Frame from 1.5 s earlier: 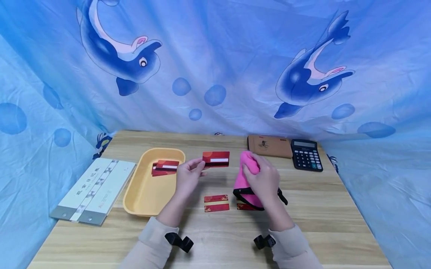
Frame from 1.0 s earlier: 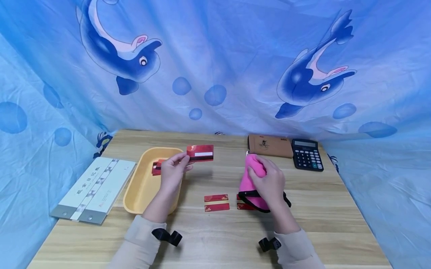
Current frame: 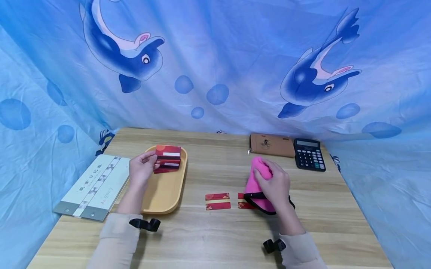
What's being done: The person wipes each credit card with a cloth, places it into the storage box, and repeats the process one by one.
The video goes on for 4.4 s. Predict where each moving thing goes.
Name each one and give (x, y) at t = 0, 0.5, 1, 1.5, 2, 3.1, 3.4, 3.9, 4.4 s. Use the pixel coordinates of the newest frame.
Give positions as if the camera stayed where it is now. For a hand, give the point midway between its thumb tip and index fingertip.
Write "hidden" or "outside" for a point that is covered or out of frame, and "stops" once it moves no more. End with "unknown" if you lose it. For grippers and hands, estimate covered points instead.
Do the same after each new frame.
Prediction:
pink cloth with black trim: (257, 186) (257, 187) (257, 187) (259, 187) (261, 188) stops
red credit card: (168, 153) (168, 160) (168, 162) (170, 169) stops
left hand: (151, 155) (153, 160) (154, 161) (156, 155) (184, 158) (208, 202) (210, 203) (208, 205) (206, 197)
right hand: (255, 165) (255, 165) (255, 166) (258, 166) (261, 167) (268, 169) stops

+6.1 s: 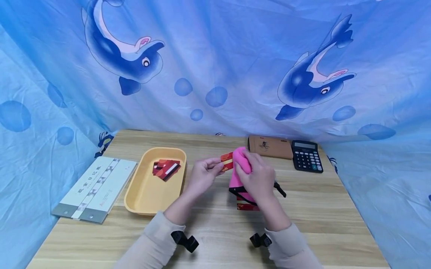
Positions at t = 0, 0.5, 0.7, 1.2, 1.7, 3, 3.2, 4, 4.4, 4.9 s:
pink cloth with black trim: (241, 178) (239, 177) (240, 176) (236, 181) (250, 180) (249, 182) (249, 182) (247, 182) (244, 184) (236, 183)
red credit card: (231, 161) (230, 159) (231, 158) (230, 162) (221, 160) (202, 161) (198, 161) (216, 158) (222, 158) (229, 162)
left hand: (220, 163) (219, 162) (220, 162) (217, 163) (205, 163) (199, 163) (196, 157) (202, 157) (205, 159) (217, 165)
right hand: (235, 158) (235, 157) (236, 156) (234, 161) (249, 158) (248, 162) (248, 162) (247, 162) (241, 164) (231, 162)

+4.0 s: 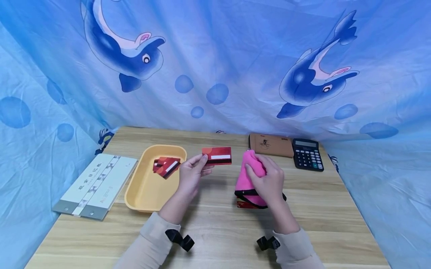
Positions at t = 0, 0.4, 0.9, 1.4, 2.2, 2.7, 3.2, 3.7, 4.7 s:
pink cloth with black trim: (248, 180) (244, 182) (237, 181) (241, 177) (231, 179) (241, 179) (250, 181) (255, 182) (258, 184)
red credit card: (217, 156) (222, 156) (230, 160) (228, 159) (229, 158) (224, 160) (205, 153) (187, 151) (169, 162)
left hand: (203, 155) (206, 157) (218, 163) (215, 163) (215, 163) (209, 163) (190, 156) (172, 155) (154, 160)
right hand: (248, 160) (241, 162) (231, 160) (237, 156) (225, 160) (237, 158) (245, 161) (253, 161) (256, 162)

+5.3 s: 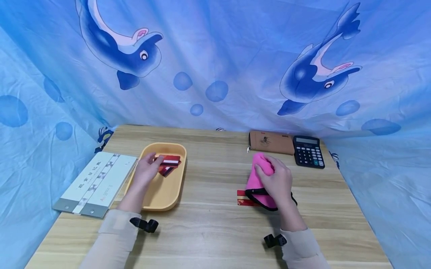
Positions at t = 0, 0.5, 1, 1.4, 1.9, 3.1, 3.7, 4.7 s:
pink cloth with black trim: (258, 182) (262, 183) (266, 184) (268, 186) (271, 188) (277, 188) (272, 190) (240, 181)
red credit card: (246, 199) (246, 199) (246, 199) (246, 199) (248, 198) (230, 190) (221, 181) (231, 164)
left hand: (153, 154) (174, 149) (209, 176) (225, 191) (241, 195) (224, 191) (213, 182) (227, 166)
right hand: (257, 161) (261, 161) (267, 163) (269, 166) (273, 167) (280, 167) (273, 169) (234, 162)

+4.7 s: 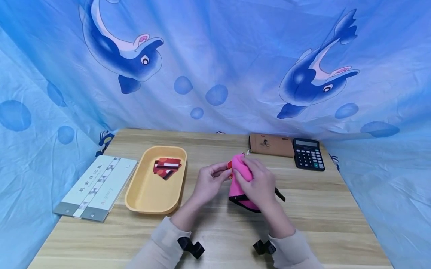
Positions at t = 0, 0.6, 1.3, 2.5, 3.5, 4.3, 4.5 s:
pink cloth with black trim: (240, 184) (245, 185) (240, 188) (253, 186) (246, 187) (243, 184) (242, 182)
red credit card: (231, 168) (235, 169) (232, 172) (210, 167) (214, 168) (228, 167) (230, 167)
left hand: (227, 169) (225, 171) (223, 173) (212, 170) (210, 164) (216, 168) (220, 170)
right hand: (235, 165) (241, 163) (237, 168) (251, 165) (244, 167) (239, 164) (238, 163)

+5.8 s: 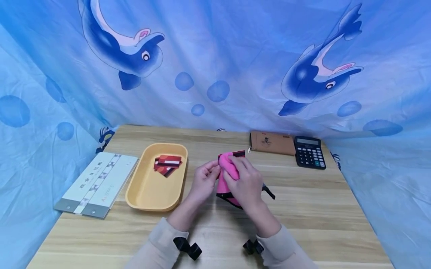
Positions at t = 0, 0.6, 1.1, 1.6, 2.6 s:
pink cloth with black trim: (228, 182) (250, 177) (257, 180) (261, 181) (262, 184)
red credit card: (232, 159) (220, 157) (207, 155) (185, 150) (169, 160)
left hand: (218, 165) (206, 161) (191, 155) (168, 152) (154, 161)
right hand: (223, 163) (249, 157) (256, 160) (261, 161) (262, 162)

